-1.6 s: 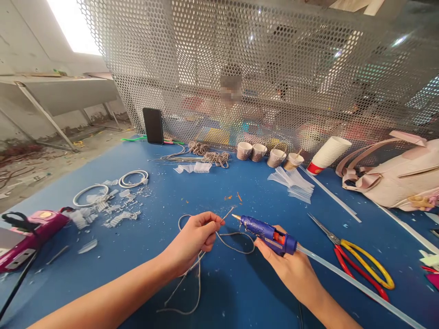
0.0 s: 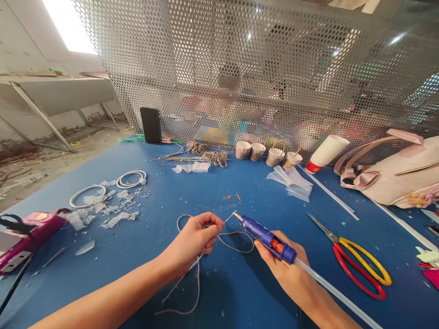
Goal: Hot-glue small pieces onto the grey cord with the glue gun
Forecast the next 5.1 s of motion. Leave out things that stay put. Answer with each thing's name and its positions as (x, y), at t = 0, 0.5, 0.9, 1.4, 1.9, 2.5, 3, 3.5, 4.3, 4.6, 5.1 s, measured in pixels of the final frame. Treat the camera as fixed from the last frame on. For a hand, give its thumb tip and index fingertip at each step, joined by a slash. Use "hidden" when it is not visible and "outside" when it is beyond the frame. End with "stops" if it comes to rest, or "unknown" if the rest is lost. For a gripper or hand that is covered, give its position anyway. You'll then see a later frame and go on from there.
blue hot glue gun: (268, 239) (269, 239) (271, 239) (271, 238) (269, 239) (262, 246) (262, 247) (262, 246) (273, 235) (275, 209) (274, 214)
thin metal rod: (227, 219) (228, 217) (227, 217) (228, 217) (228, 218) (227, 217) (227, 217) (228, 216) (227, 216) (220, 207) (215, 198)
left hand: (226, 226)/(222, 229) (225, 224)/(223, 226) (224, 226)/(219, 229) (221, 233)/(221, 228) (223, 228)/(220, 228) (224, 227)/(220, 229) (223, 229)/(221, 229) (223, 229)/(220, 230) (223, 227)/(218, 228) (218, 218)/(213, 220) (213, 213)/(208, 212)
right hand: (259, 243)/(263, 248) (258, 244)/(262, 249) (259, 242)/(263, 248) (258, 243)/(262, 248) (257, 243)/(262, 250) (254, 248)/(257, 253) (254, 248)/(259, 257) (254, 248)/(259, 255) (263, 237)/(263, 243) (268, 212)/(266, 220) (278, 236)/(284, 238)

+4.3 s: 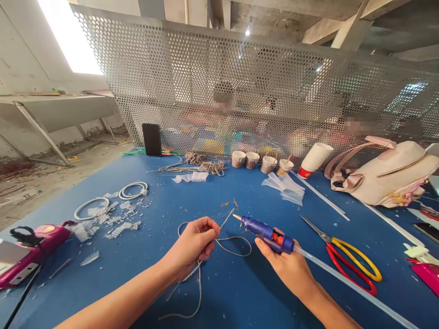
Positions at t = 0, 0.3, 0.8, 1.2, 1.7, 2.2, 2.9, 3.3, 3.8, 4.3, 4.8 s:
blue hot glue gun: (268, 235) (270, 212) stops
grey cord: (200, 276) (200, 276) (200, 276) (199, 274) (195, 281) (206, 294) (207, 292) (208, 295) (212, 304) (209, 289) (209, 291)
thin metal rod: (225, 221) (219, 212) (213, 205) (219, 212) (223, 218) (229, 225) (230, 226) (231, 227) (235, 225) (179, 296) (227, 234)
left hand: (222, 231)/(218, 233) (217, 223)/(213, 225) (212, 218)/(208, 217) (216, 225)/(212, 223) (218, 231)/(215, 228) (226, 235)/(222, 233) (223, 238)/(222, 235) (222, 237)/(228, 229) (222, 239)/(242, 227) (222, 238)/(232, 222) (220, 247)/(233, 231)
right hand: (259, 239)/(260, 246) (264, 216)/(263, 224) (274, 239)/(281, 241) (232, 241)/(228, 241) (244, 216)/(243, 221) (242, 218)/(243, 224) (240, 218)/(241, 223) (241, 221)/(241, 226) (242, 224)/(237, 231) (238, 224)/(239, 232) (237, 224)/(235, 230)

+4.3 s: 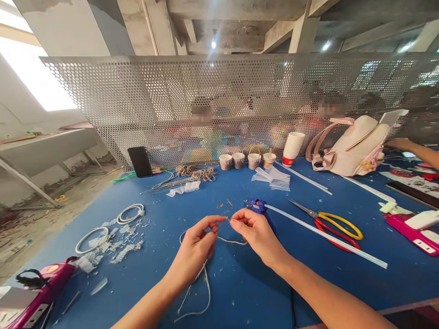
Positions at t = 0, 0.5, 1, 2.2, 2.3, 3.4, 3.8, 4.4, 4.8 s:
thin metal rod: (187, 294) (221, 231) hidden (221, 231) (220, 231) (217, 223) stops
left hand: (217, 235)/(225, 220) (217, 244)/(227, 227) (214, 240)/(227, 228) (220, 234)/(221, 233) (221, 234)/(221, 233) (219, 226)/(215, 237) (219, 226)/(221, 238) (220, 227)/(215, 240) (218, 223)/(218, 235)
right hand: (229, 220)/(232, 227) (229, 220)/(229, 226) (229, 225)/(227, 230) (225, 225)/(222, 226) (224, 225)/(222, 226) stops

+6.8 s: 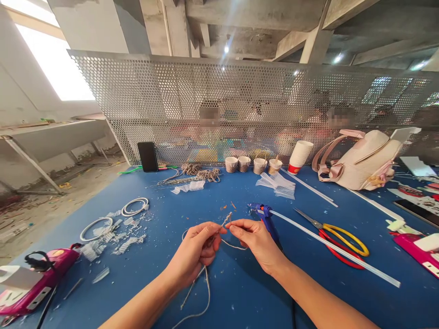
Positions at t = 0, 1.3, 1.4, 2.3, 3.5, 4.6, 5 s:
thin metal rod: (224, 224) (223, 223) (222, 222) (220, 220) (228, 228) (173, 222) (166, 242)
left hand: (220, 224)/(224, 235) (225, 228)/(216, 232) (224, 226)/(218, 229) (221, 226)/(218, 233) (221, 233)/(228, 234) (212, 230)/(222, 232) (208, 229)/(217, 231)
right hand: (228, 227)/(223, 229) (229, 227)/(224, 227) (229, 227)/(224, 228) (228, 229)/(223, 230) (236, 223)/(233, 228) (236, 236)/(224, 222) (228, 235)/(226, 236)

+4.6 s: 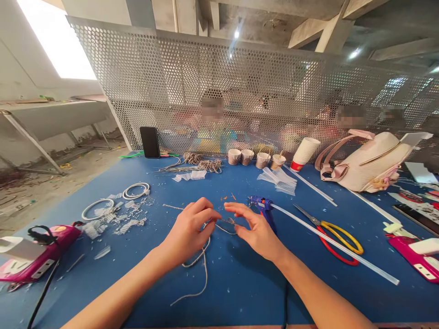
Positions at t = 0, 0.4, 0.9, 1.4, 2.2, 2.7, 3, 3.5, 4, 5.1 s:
blue hot glue gun: (264, 205) (264, 205) (264, 205) (264, 205) (264, 205) (264, 205) (265, 206) (266, 204) (266, 213) (264, 224)
grey cord: (205, 261) (205, 260) (204, 260) (204, 261) (203, 258) (204, 256) stops
thin metal rod: (174, 207) (166, 226) (163, 224) (169, 224) (214, 215) (215, 213) (217, 211) (219, 203) (222, 205) (224, 210)
left hand: (213, 218)/(222, 220) (208, 217)/(217, 220) (211, 220)/(219, 221) (211, 224)/(219, 228) (215, 218)/(213, 222) (216, 216)/(212, 217) (225, 215)/(223, 218) (228, 206)/(222, 215) (232, 208)/(227, 210) (236, 214)/(232, 222)
right hand: (236, 226)/(224, 212) (228, 224)/(226, 225) (234, 223)/(227, 224) (235, 219)/(229, 224) (235, 231)/(228, 230) (276, 225)/(274, 223) (258, 214)/(258, 214) (260, 212)/(254, 216) (260, 221)/(252, 226) (256, 234)/(257, 246)

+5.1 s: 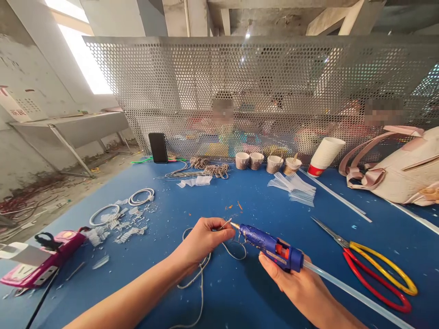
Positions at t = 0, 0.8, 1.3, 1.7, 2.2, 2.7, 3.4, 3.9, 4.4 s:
blue hot glue gun: (271, 247) (271, 247) (271, 245) (271, 246) (272, 246) (279, 230) (272, 225) (269, 224) (269, 224)
grey cord: (202, 277) (202, 277) (201, 277) (201, 277) (202, 278) (202, 277) (201, 277) (202, 284) (202, 290)
left hand: (238, 230)/(235, 239) (238, 230)/(234, 240) (238, 231)/(235, 240) (238, 230)/(234, 239) (238, 230)/(235, 240) (235, 228)/(232, 236) (232, 230)/(230, 234) (236, 236)/(235, 241) (237, 242)/(237, 243)
right hand: (262, 257)/(264, 270) (262, 257)/(263, 263) (263, 252)/(264, 262) (264, 253)/(265, 265) (264, 252)/(267, 266) (269, 238)/(268, 256) (276, 241)/(280, 239) (241, 248)/(236, 230) (236, 239)/(235, 239)

